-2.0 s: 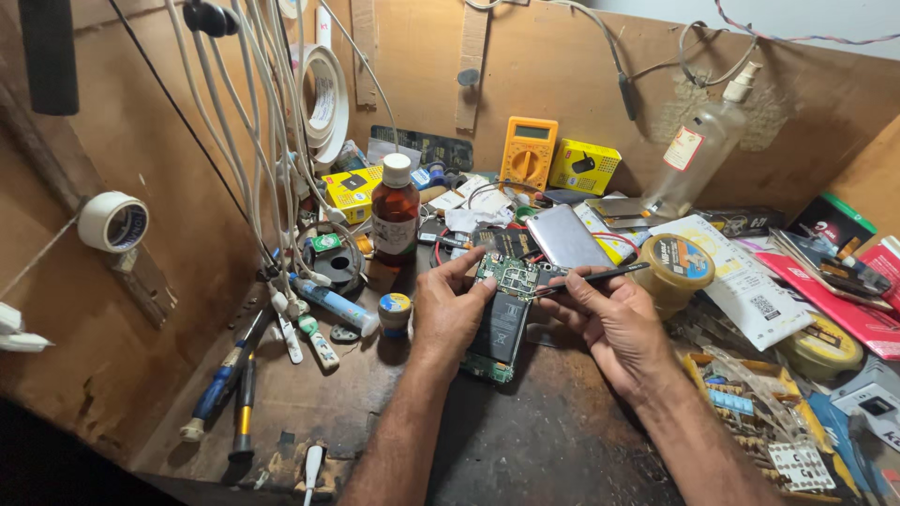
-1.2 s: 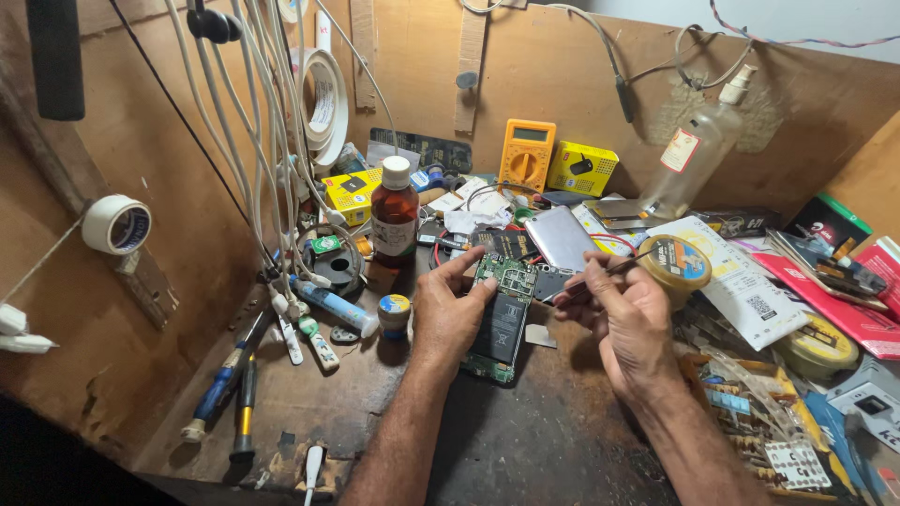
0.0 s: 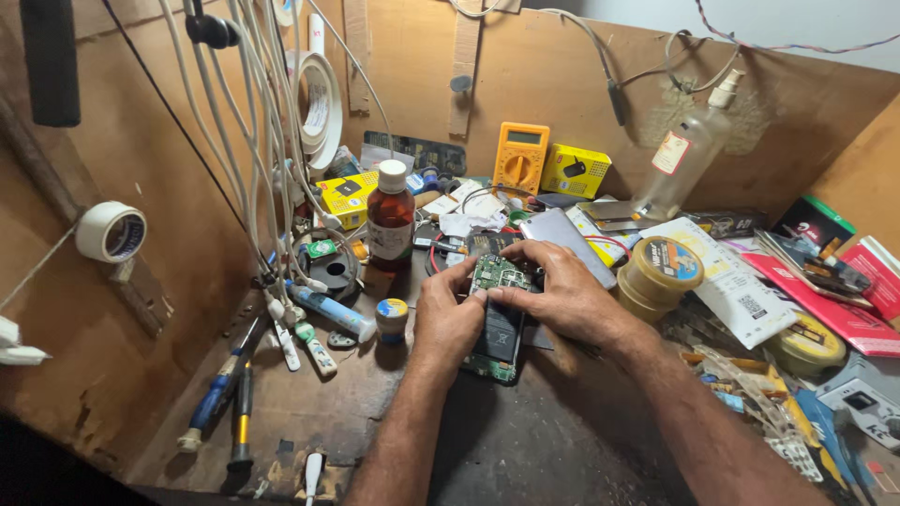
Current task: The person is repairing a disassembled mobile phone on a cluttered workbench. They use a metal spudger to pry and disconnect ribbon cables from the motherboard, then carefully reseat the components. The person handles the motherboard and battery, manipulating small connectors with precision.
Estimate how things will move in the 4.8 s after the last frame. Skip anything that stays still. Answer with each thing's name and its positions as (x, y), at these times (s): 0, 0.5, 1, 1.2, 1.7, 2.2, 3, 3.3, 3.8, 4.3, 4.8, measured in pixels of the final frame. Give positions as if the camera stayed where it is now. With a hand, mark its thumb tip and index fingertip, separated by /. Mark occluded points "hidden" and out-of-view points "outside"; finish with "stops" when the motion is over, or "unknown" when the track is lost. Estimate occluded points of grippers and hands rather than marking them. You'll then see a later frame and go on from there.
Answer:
right hand: (493, 296)/(504, 258) (504, 288)/(508, 259) (514, 271)/(511, 259) (520, 271)/(522, 265) (532, 274)/(524, 265) (528, 270)/(522, 263) (528, 273)/(528, 275) stops

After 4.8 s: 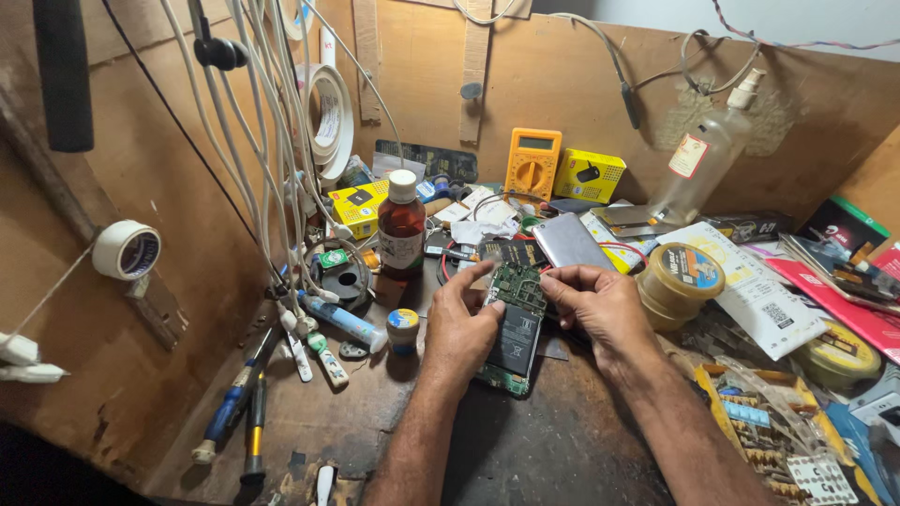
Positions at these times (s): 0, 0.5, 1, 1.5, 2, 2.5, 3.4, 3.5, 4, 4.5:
left hand: (500, 307)/(492, 263) (503, 304)/(497, 261) (502, 305)/(477, 260) (500, 303)/(499, 269) (492, 294)/(491, 266) stops
right hand: (545, 283)/(543, 281) (545, 281)/(542, 282) (548, 280)/(545, 280) (541, 280)/(541, 277) (533, 295)/(537, 290) (531, 299)/(533, 291) (526, 301)/(529, 293) (529, 299)/(529, 288) (523, 308)/(510, 290) (529, 304)/(525, 282)

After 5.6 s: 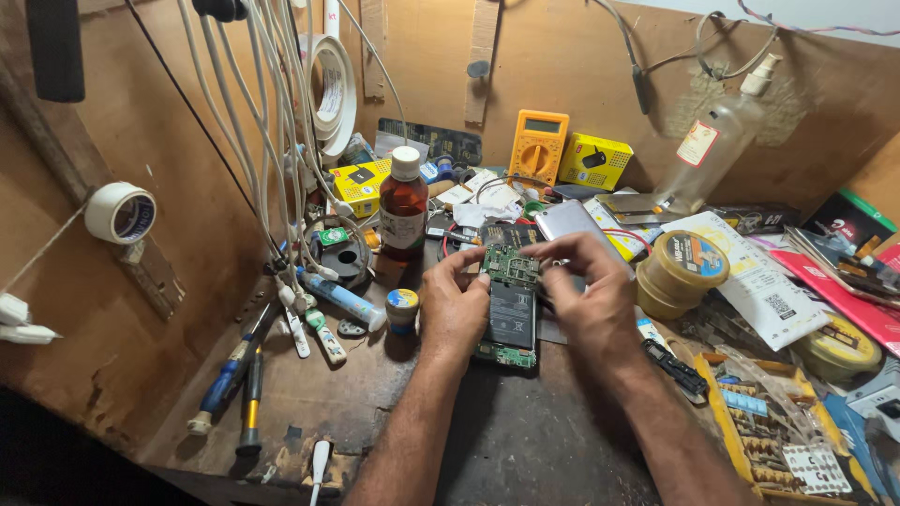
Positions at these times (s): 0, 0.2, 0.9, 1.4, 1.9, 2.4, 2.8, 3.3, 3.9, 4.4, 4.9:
opened phone chassis with black battery: (510, 312) (514, 315) (517, 314) (516, 313) (514, 310) (504, 307) (513, 305) (534, 284) stops
green phone motherboard: (510, 264) (518, 264) (535, 250) (563, 240) (564, 251) (561, 254) (557, 246) (574, 251) (518, 236) (522, 236) (510, 241)
left hand: (486, 275)/(484, 251) (490, 278)/(492, 245) (493, 277)/(490, 242) (488, 279)/(483, 254) (483, 274)/(477, 250) (472, 277)/(463, 250) (477, 294)/(468, 259) (547, 265)/(565, 234) (515, 233)/(510, 213) (495, 223)/(513, 222) (484, 229)/(489, 219)
right hand: (550, 266)/(541, 259) (555, 254)/(558, 246) (566, 252)/(564, 251) (588, 246)/(590, 247) (588, 250)/(588, 253) (586, 249)/(586, 252) (583, 245)/(584, 250) (590, 240)/(577, 250) (560, 292)/(567, 284) (563, 249)/(565, 249) (543, 289)/(559, 290)

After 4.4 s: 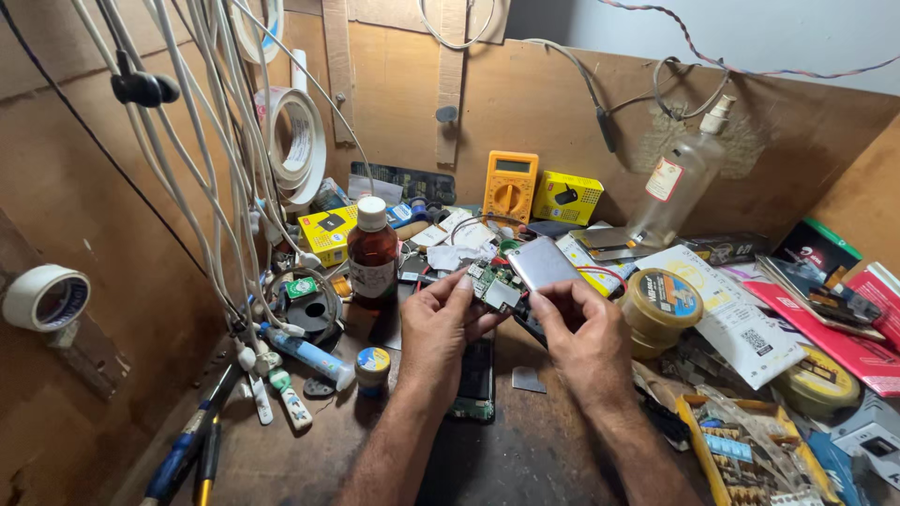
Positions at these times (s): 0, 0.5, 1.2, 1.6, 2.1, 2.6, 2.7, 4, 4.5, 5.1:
green phone motherboard: (494, 287) (482, 291) (478, 306) (471, 305) (469, 308) (492, 303) (495, 301) (489, 289) (501, 297) (502, 300)
small silver metal shield plate: (527, 379) (527, 379) (524, 378) (521, 325) (550, 292) (549, 292) (546, 293) (505, 281) (498, 288) (499, 290)
left hand: (465, 275)/(484, 272) (455, 281)/(461, 269) (468, 274)/(478, 282) (474, 279)/(485, 277) (441, 272)/(487, 279) (498, 310)/(508, 290) (498, 309)/(499, 283) (473, 289)/(477, 265) (489, 297)/(491, 276) (492, 301)/(494, 276)
right hand: (535, 298)/(538, 297) (517, 341)/(534, 340) (526, 372)/(528, 364) (522, 330)/(524, 319) (552, 299)/(557, 285) (553, 293)/(561, 278) (550, 297)/(554, 276) (515, 280)/(514, 280) (510, 284)/(511, 287) (513, 288)/(515, 291)

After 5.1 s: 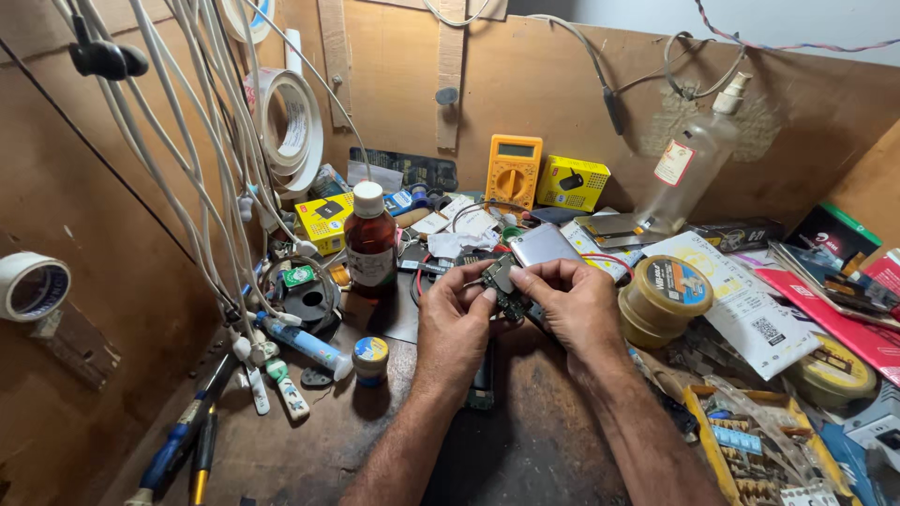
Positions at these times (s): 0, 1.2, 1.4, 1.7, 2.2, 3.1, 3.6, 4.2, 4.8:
green phone motherboard: (505, 287) (495, 285) (494, 287) (498, 290) (499, 291) (493, 287) (496, 290) (494, 287) (485, 277)
left hand: (494, 289)/(497, 263) (471, 272)/(484, 257) (470, 274)/(485, 258) (477, 279)/(491, 262) (479, 279)/(479, 266) (478, 270)/(487, 268) (473, 269)/(490, 275) (480, 270)/(486, 271) (469, 265)/(478, 263)
right hand: (516, 274)/(519, 278) (517, 276)/(509, 269) (512, 283)/(508, 272) (512, 284)/(511, 277) (514, 276)/(516, 275) (507, 282)/(508, 265) (510, 285)/(509, 277) (509, 281)/(508, 271) (495, 283)/(499, 271)

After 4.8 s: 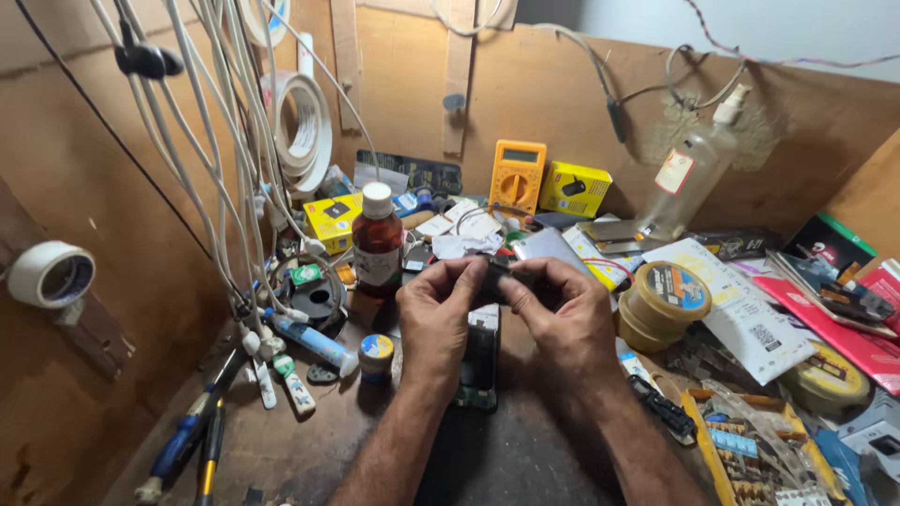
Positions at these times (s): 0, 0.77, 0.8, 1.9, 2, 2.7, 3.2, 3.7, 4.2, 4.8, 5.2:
green phone motherboard: (494, 278) (521, 282) (522, 282) (492, 269) (493, 270) (509, 272) (506, 280) (520, 296) (519, 303) (520, 308) (523, 310)
small silver metal shield plate: (494, 278) (517, 267) (518, 268) hidden hidden (523, 254) (519, 273) (540, 254) (531, 288) (517, 300) (518, 298)
left hand: (479, 266)/(487, 264) (500, 270)/(509, 242) (506, 273)/(514, 242) (505, 283)/(492, 243) (506, 283)/(492, 244) (494, 276)/(493, 240) (517, 299)/(516, 255) (503, 297)/(508, 260) (503, 308)/(506, 267) (506, 311)/(512, 271) (507, 314)/(517, 273)
right hand: (504, 284)/(508, 273) (536, 274)/(537, 264) (537, 274)/(537, 265) (504, 295)/(492, 255) (506, 291)/(493, 256) (532, 269)/(526, 240) (514, 298)/(523, 273) (550, 273)/(555, 256) (537, 287)/(536, 282) (530, 297)/(528, 290) (531, 295)/(531, 291)

